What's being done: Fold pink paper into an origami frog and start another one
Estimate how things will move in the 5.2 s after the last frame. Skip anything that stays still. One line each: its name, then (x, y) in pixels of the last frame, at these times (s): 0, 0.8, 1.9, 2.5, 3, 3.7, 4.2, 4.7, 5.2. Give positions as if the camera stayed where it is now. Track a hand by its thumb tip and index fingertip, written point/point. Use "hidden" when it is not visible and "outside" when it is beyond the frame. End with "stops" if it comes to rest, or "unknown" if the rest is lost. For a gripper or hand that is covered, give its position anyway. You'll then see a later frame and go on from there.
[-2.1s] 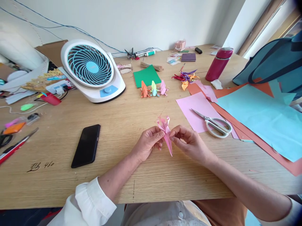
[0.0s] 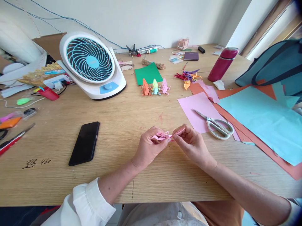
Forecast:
pink origami frog: (162, 136) (161, 134) (163, 132) (166, 132) (169, 135) (172, 134) (177, 130) stops
left hand: (172, 138)/(167, 140) (168, 137)/(163, 142) (170, 137)/(167, 140) (170, 136)/(168, 135) (171, 140)/(161, 128) (170, 139)/(163, 134) (169, 143)/(176, 143) (170, 142)/(174, 143) (169, 137)/(167, 140)
right hand: (173, 135)/(175, 137) (171, 138)/(173, 136) (171, 136)/(174, 130) (169, 136)/(170, 135) (170, 141)/(170, 143) (172, 141)/(170, 141) (174, 133)/(173, 137) (173, 135)/(174, 140) (171, 133)/(173, 138)

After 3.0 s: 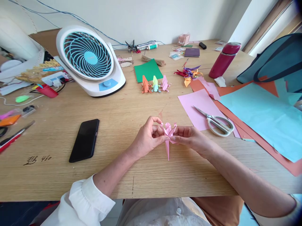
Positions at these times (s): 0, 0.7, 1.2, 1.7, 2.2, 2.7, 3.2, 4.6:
pink origami frog: (168, 132) (172, 131) (177, 127) stops
left hand: (171, 137)/(161, 125) (170, 136)/(163, 131) (169, 140)/(175, 140) (170, 139)/(174, 140) (169, 133)/(167, 137) (170, 132)/(166, 132) (170, 134)/(166, 136) (173, 134)/(167, 130)
right hand: (170, 138)/(170, 140) (172, 138)/(170, 138) (174, 129)/(173, 134) (173, 132)/(174, 137) (171, 130)/(173, 135) (169, 132)/(171, 135) (170, 130)/(175, 136) (170, 132)/(174, 132)

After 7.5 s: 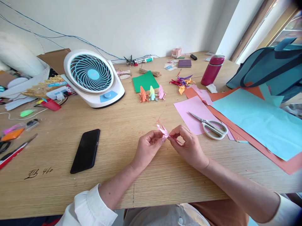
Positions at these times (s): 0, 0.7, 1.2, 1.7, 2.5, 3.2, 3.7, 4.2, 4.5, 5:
pink origami frog: (164, 132) (158, 134) (163, 146) (161, 145) (160, 144) (160, 146) (161, 148) (162, 147) (162, 146) (162, 144)
left hand: (167, 138)/(166, 137) (165, 139)/(163, 135) (164, 150)/(165, 153) (165, 153)/(161, 137) (161, 178)/(166, 150) (169, 190)/(166, 153) (165, 175)/(165, 155) (162, 171)/(165, 155) (157, 160)/(158, 157) (160, 154)/(161, 152)
right hand: (171, 138)/(171, 138) (174, 139)/(169, 139) (172, 145)/(169, 146) (173, 157)/(164, 155) (174, 164)/(168, 159) (173, 162)/(169, 159) (180, 195)/(160, 190) unknown

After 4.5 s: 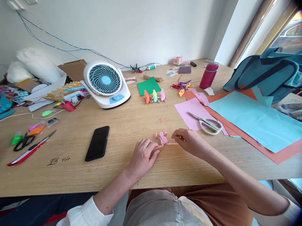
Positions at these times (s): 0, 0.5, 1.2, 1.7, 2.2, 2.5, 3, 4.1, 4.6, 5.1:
pink origami frog: (163, 139) (163, 138) (168, 126) (163, 123) stops
left hand: (158, 151)/(159, 149) (161, 147)/(162, 145) (173, 127)/(173, 133) (169, 125)/(168, 130) (168, 126)/(168, 131) (167, 126)/(168, 131) (167, 127)/(168, 131) (168, 128)/(167, 131) (169, 128)/(167, 131) (170, 128)/(168, 131)
right hand: (176, 138)/(172, 141) (170, 141)/(169, 143) (177, 131)/(175, 133) (172, 128)/(170, 129) (172, 130)/(169, 129) (172, 130)/(168, 129) (173, 131)/(169, 129) (177, 131)/(173, 126) (174, 131)/(171, 129) (173, 131)/(171, 129)

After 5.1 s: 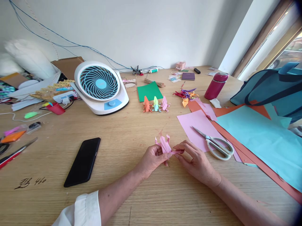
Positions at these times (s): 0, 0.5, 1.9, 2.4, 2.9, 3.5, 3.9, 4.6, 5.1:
pink origami frog: (165, 146) (170, 151) (169, 156) (169, 155) (165, 150) (164, 151) (163, 151) (171, 150) (172, 149)
left hand: (175, 153)/(171, 154) (178, 159)/(171, 164) (178, 155)/(169, 159) (175, 155)/(170, 155) (170, 149)/(166, 141) (151, 146)/(157, 144) (153, 147)/(161, 144) (163, 148)/(166, 150) (168, 150)/(170, 151)
right hand: (178, 154)/(175, 152) (182, 149)/(174, 145) (178, 152)/(176, 153) (176, 152)/(176, 154) (178, 149)/(174, 145) (180, 152)/(174, 149) (173, 155)/(170, 151) (172, 152)/(176, 153) (173, 151)/(174, 141)

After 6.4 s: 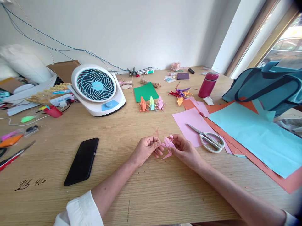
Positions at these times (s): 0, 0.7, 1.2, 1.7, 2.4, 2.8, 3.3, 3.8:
left hand: (164, 141)/(161, 146) (160, 140)/(158, 144) (158, 140)/(158, 145) (157, 140)/(158, 144) (155, 141)/(155, 144) (163, 158)/(159, 156) (162, 158)/(160, 157) (160, 157)/(160, 156)
right hand: (167, 146)/(167, 140) (167, 147)/(172, 141) (166, 146)/(168, 142) (165, 146)/(168, 143) (170, 148)/(172, 151) (171, 149)/(172, 152) (168, 152)/(169, 152) (169, 153)/(169, 152)

